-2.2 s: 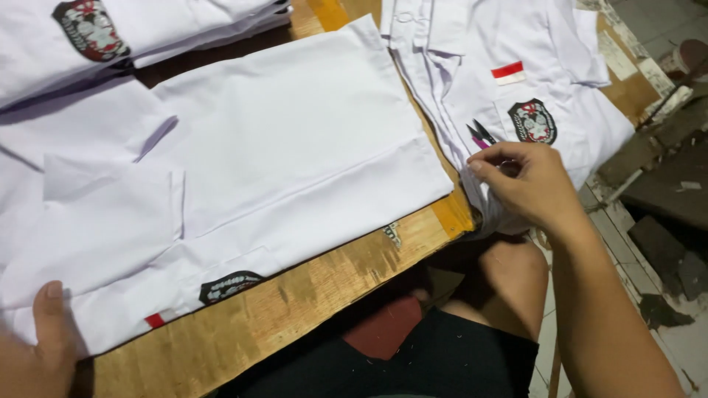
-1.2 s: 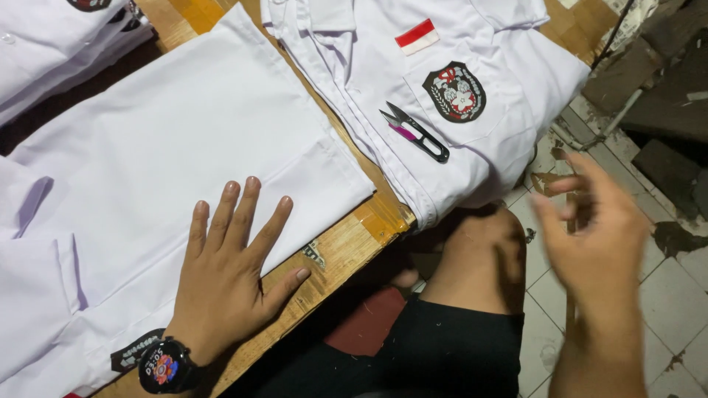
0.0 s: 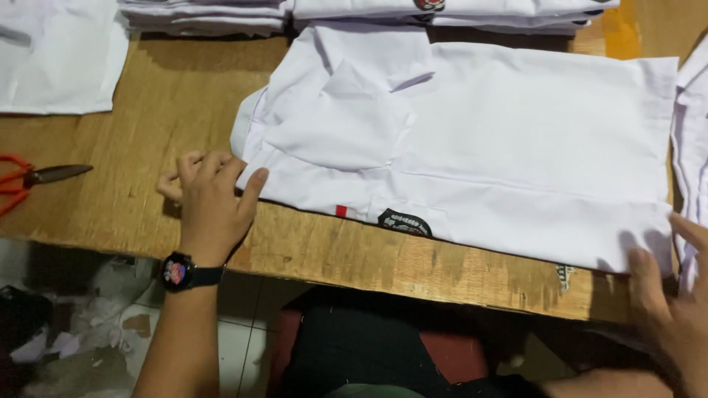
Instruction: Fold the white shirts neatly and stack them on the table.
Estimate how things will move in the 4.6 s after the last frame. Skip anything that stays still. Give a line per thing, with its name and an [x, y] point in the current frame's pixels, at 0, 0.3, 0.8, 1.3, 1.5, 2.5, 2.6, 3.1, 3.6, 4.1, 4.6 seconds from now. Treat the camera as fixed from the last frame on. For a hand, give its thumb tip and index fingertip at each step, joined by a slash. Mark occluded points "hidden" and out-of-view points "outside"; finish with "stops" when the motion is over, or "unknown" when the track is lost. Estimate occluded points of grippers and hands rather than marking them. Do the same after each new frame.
white short-sleeved uniform shirt with badge: [448, 149] [439, 150] [427, 145] [423, 137] [404, 130] [424, 138] [425, 138] [433, 150] [434, 149] [435, 151] [416, 149]
left hand: [260, 171]/[244, 180] [263, 181]/[244, 198] [343, 166]/[338, 121] [315, 127]/[317, 117] [228, 129]/[256, 126] [324, 191]/[317, 134] [305, 187]/[289, 132] [250, 196]/[241, 191] [259, 185]/[250, 197] [278, 192]/[263, 186] [359, 225]/[366, 171]
right hand: [623, 234]/[655, 200] [574, 207]/[593, 164] [403, 153]/[431, 113] [389, 141]/[396, 105] [371, 230]/[355, 193] [357, 207]/[367, 147] [386, 214]/[400, 154] [611, 227]/[642, 189] [634, 225]/[675, 194] [630, 222]/[682, 189] [621, 233]/[643, 198]

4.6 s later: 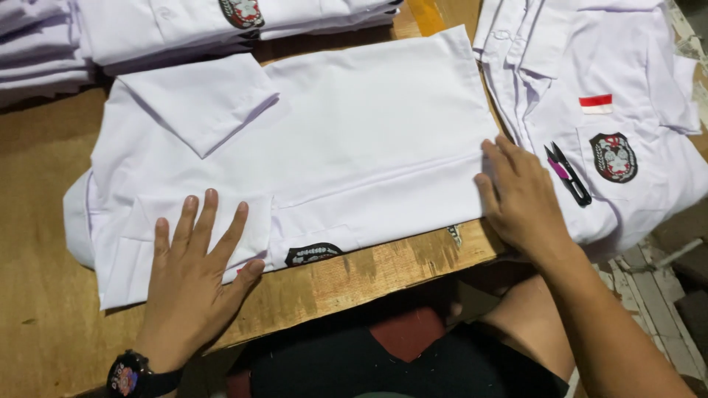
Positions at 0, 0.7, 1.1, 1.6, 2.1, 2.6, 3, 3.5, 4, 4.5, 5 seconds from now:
white short-sleeved uniform shirt with badge: [288, 166] [302, 181] [316, 172] [305, 173] [300, 171] [315, 180] [322, 176] [326, 177] [321, 211] [320, 212] [315, 216]
left hand: [258, 263]/[244, 205] [131, 231]/[123, 221] [155, 121]/[119, 96] [219, 124]/[162, 66] [252, 161]/[239, 108] [143, 136]/[97, 94] [170, 106]/[134, 88] [158, 93]/[164, 88] [155, 260]/[169, 251] [129, 149]/[113, 188] [108, 173]/[96, 190]
right hand: [481, 178]/[486, 143] [475, 182]/[495, 128] [395, 177]/[406, 138] [336, 108]/[342, 74] [377, 101]/[378, 56] [457, 64]/[466, 58] [458, 67]/[457, 50] [464, 65]/[469, 60] [514, 169]/[500, 155] [513, 126]/[520, 119] [482, 114]/[493, 101]

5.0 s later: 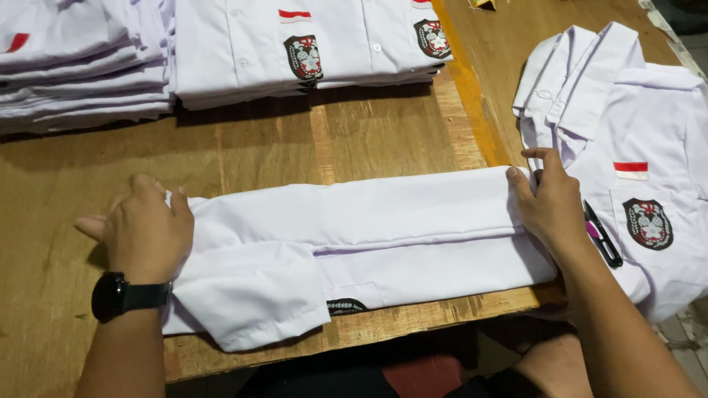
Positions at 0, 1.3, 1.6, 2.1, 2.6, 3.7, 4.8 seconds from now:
white short-sleeved uniform shirt with badge: [348, 249] [347, 243] [348, 240] [343, 240] [337, 238] [338, 239] [326, 239]
left hand: [174, 191]/[161, 205] [190, 190]/[175, 209] [184, 174]/[185, 196] [188, 169]/[163, 206] [310, 229]/[329, 195] [221, 192]/[238, 166] [227, 247]/[217, 172]
right hand: [516, 169]/[527, 158] [515, 167]/[517, 160] [516, 166]/[516, 163] [514, 166]/[516, 163] [414, 205]/[410, 166] [496, 177]/[502, 135] [377, 141]/[381, 116]

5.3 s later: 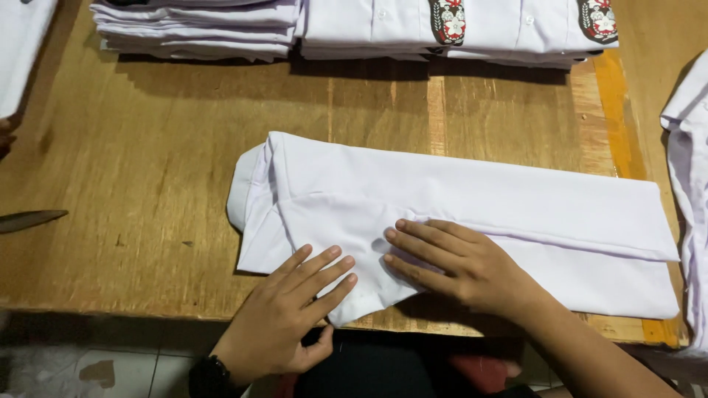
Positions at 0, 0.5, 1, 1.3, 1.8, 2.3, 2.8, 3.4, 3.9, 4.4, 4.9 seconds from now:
white short-sleeved uniform shirt with badge: [448, 230] [452, 229] [454, 228] [458, 226] [426, 225] [435, 220] [432, 223] [433, 219] [445, 221] [456, 227] [451, 224]
left hand: [328, 322]/[357, 281] [308, 204]/[292, 185] [295, 138]/[280, 152] [289, 130]/[276, 141] [307, 222]/[345, 175] [373, 203]/[356, 150] [373, 217]/[410, 173] [357, 218]/[395, 158] [297, 118]/[288, 132] [303, 229]/[293, 184] [474, 275]/[484, 179]
right hand: [417, 273]/[388, 257] [406, 192]/[415, 162] [398, 199]/[416, 166] [404, 200]/[417, 169] [644, 245]/[608, 202] [578, 230]/[587, 183] [607, 245]/[603, 207] [606, 246]/[590, 184] [575, 232]/[592, 182] [564, 259]/[579, 204] [512, 255]/[551, 191]

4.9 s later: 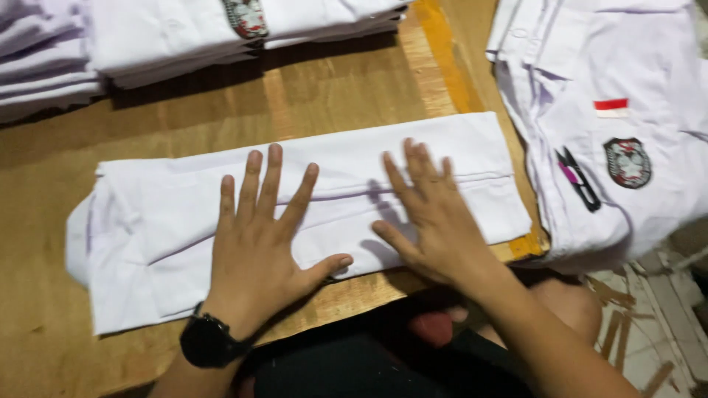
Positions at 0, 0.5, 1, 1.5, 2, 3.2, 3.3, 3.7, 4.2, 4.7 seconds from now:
white short-sleeved uniform shirt with badge: [304, 216] [278, 211] [291, 214] [317, 208] [434, 190] [389, 187] [364, 191] [342, 199] stops
left hand: [342, 256]/[311, 164] [340, 260]/[319, 169] [337, 236]/[315, 177] [328, 237]/[321, 190] [409, 232]/[408, 178] [297, 193]/[329, 171] [218, 168]/[278, 163] [287, 172]/[283, 179] [270, 190]/[243, 160] [356, 216]/[322, 151]
right hand: [378, 223]/[387, 154] [463, 179]/[496, 141] [465, 164]/[503, 179] [495, 150]/[489, 161] [649, 94]/[612, 135] [462, 105]/[463, 90] [383, 123]/[393, 96] [292, 274]/[300, 172] [461, 250]/[442, 229] [429, 199]/[426, 169]

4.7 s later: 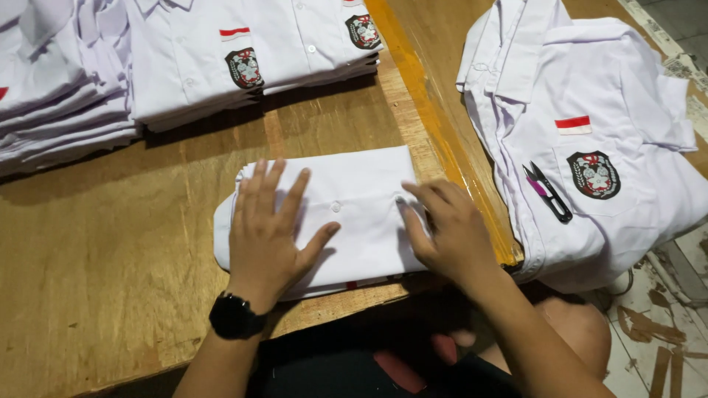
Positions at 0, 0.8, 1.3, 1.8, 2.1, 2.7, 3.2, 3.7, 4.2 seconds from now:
white short-sleeved uniform shirt with badge: [326, 219] [326, 232] [329, 227] [326, 228] [329, 216] [310, 225] [323, 216] [326, 227] [321, 231]
left hand: [336, 229]/[304, 174] [351, 298]/[313, 185] [362, 251]/[320, 218] [369, 249]/[324, 210] [346, 236]/[315, 209] [224, 178]/[229, 181] [283, 143]/[277, 117] [264, 150]/[271, 138] [261, 151]/[269, 152]
right hand: [404, 215]/[402, 188] [365, 246]/[412, 177] [393, 204]/[419, 190] [376, 216]/[379, 208] [370, 261]/[352, 228] [376, 236]/[378, 205] [367, 158]/[374, 155] [363, 138]/[366, 132] [361, 143]/[364, 143]

